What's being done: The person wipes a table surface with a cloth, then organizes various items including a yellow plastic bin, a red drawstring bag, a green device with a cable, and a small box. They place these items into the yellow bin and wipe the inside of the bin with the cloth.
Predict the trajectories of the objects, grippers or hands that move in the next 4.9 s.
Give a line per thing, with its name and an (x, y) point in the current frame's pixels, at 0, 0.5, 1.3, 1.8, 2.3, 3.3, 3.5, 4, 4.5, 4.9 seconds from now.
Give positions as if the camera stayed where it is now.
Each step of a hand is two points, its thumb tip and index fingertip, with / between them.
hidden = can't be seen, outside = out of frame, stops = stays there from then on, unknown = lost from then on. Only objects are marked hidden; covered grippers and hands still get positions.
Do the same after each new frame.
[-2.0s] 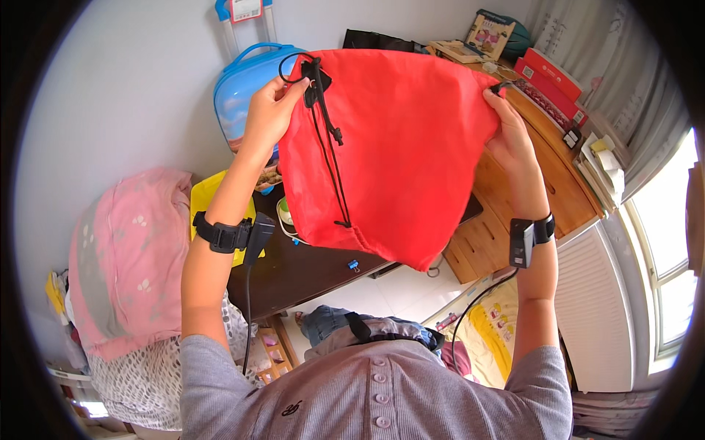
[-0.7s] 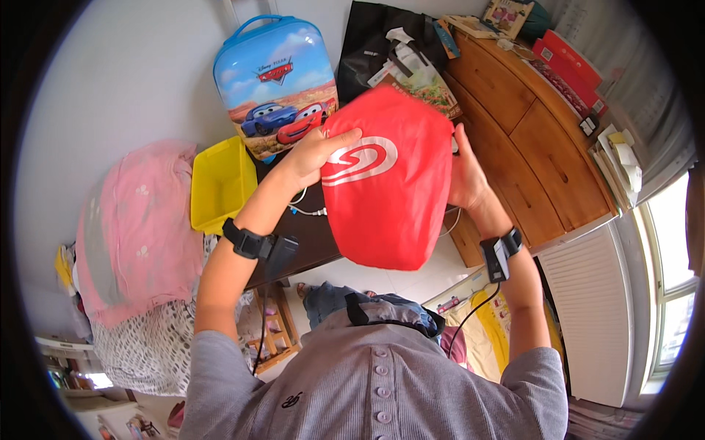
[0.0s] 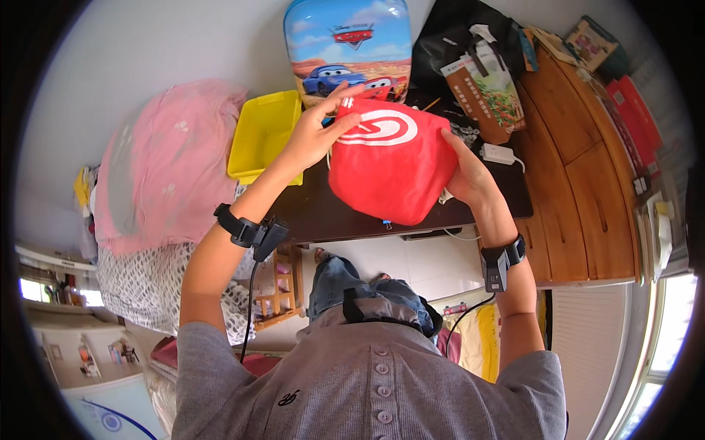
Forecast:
red drawstring bag: (391, 161) (305, 135) (258, 51) (277, 111) (267, 99) (269, 123) (277, 130) (280, 133) (286, 140) (286, 147)
left hand: (356, 116)/(357, 103) (291, 63)/(291, 58) (257, 102)/(262, 104) (255, 120)/(265, 124) (245, 97)/(252, 97) (260, 128)/(267, 125) (270, 140)/(276, 138) (274, 135)/(276, 139) (289, 131)/(283, 129) (274, 118)/(280, 122)
right hand: (443, 131)/(428, 134) (344, 122)/(350, 91) (273, 46)/(273, 45) (297, 119)/(299, 115) (281, 117)/(283, 111) (285, 108)/(293, 102) (288, 115)/(295, 92) (284, 156)/(286, 133) (292, 152)/(291, 122) (297, 162)/(303, 154)

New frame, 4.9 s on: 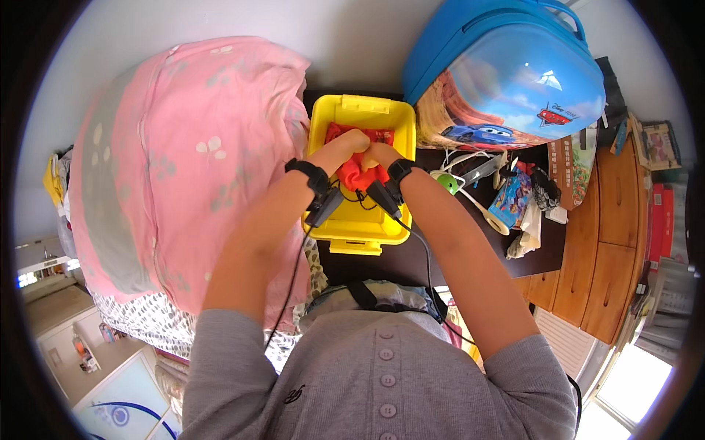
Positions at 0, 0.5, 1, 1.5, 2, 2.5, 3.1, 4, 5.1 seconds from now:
red drawstring bag: (358, 163) (353, 156) (356, 148) (362, 154) stops
small blue cartoon box: (511, 197) (511, 197) (511, 197) (511, 197) (499, 188) (531, 217) (390, 178) (348, 169) (345, 174)
left hand: (367, 140)/(373, 146) (349, 149)/(344, 145) (343, 122)/(339, 131) (466, 202)/(471, 202) (483, 203)/(467, 189) (519, 243)/(503, 221) (373, 222)/(362, 192) (346, 180)/(331, 161) (478, 185)/(482, 182)
right hand: (362, 176)/(363, 158) (361, 169)/(364, 171) (346, 171)/(349, 170) (504, 221)/(501, 220) (497, 199)/(492, 197) (534, 247)/(523, 229) (406, 216)/(400, 195) (352, 185)/(356, 134) (523, 207)/(526, 198)

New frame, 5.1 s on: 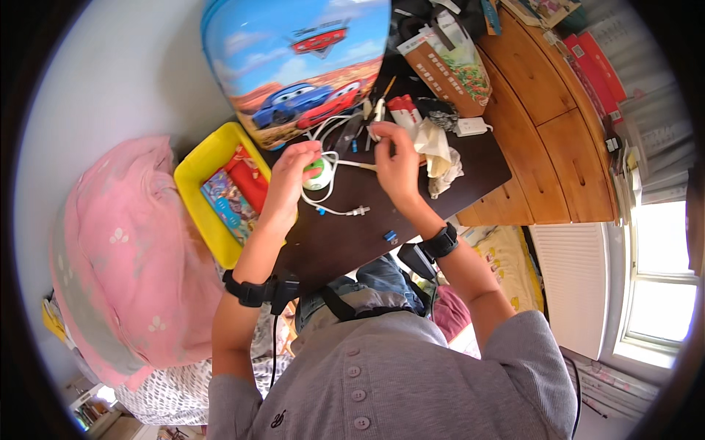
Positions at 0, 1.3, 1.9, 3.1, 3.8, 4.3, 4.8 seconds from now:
printed paper sheet: (433, 146) (430, 140) (392, 164) (229, 178) (239, 172) (244, 178) (221, 183)
small blue binder clip: (390, 236) (384, 203) hidden hidden hidden hidden (340, 215)
left hand: (308, 151)/(317, 145) (379, 209)/(379, 202) (321, 160)/(339, 159) (164, 184)/(152, 171) (210, 229)/(204, 196) (214, 221)/(208, 187) (180, 201)/(178, 192)
right hand: (381, 142)/(377, 131) (463, 144)/(455, 140) (434, 149)/(421, 145) (285, 150)/(286, 161) (294, 128)/(292, 148) (295, 135)/(297, 155) (288, 158)/(293, 146)

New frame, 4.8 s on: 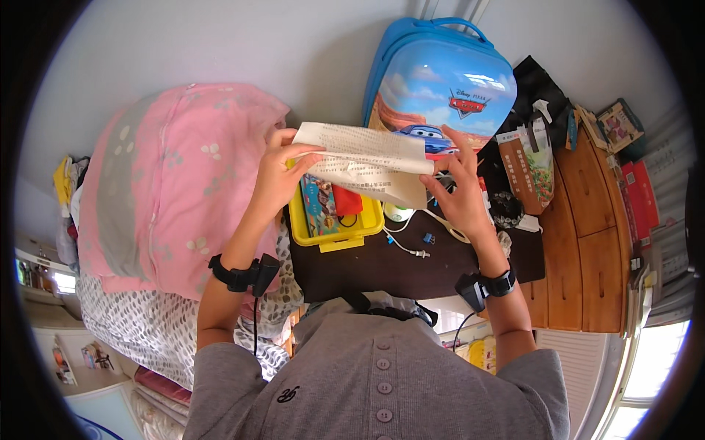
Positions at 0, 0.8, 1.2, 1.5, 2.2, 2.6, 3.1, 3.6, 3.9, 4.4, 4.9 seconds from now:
printed paper sheet: (366, 163) (373, 170) (365, 166) (379, 157) (381, 152) (371, 169) (351, 169) (342, 172) (373, 202) (375, 168) (372, 182)
left hand: (317, 155)/(318, 148) (330, 158)/(342, 151) (331, 166)/(337, 153) (327, 153)/(323, 136) (329, 152)/(321, 141) (329, 131)/(328, 131) (315, 131)/(304, 135) (310, 134)/(304, 133) (356, 148)/(350, 143) (376, 188)/(376, 162) (351, 179)/(360, 173)
right hand: (429, 173)/(437, 167) (424, 162)/(438, 130) (429, 165)/(420, 143) (426, 165)/(420, 149) (430, 163)/(425, 150) (417, 177)/(414, 160) (424, 129)/(419, 83) (435, 173)/(435, 173) (385, 174)/(389, 169) (400, 153)/(407, 164) (400, 174)/(387, 173)

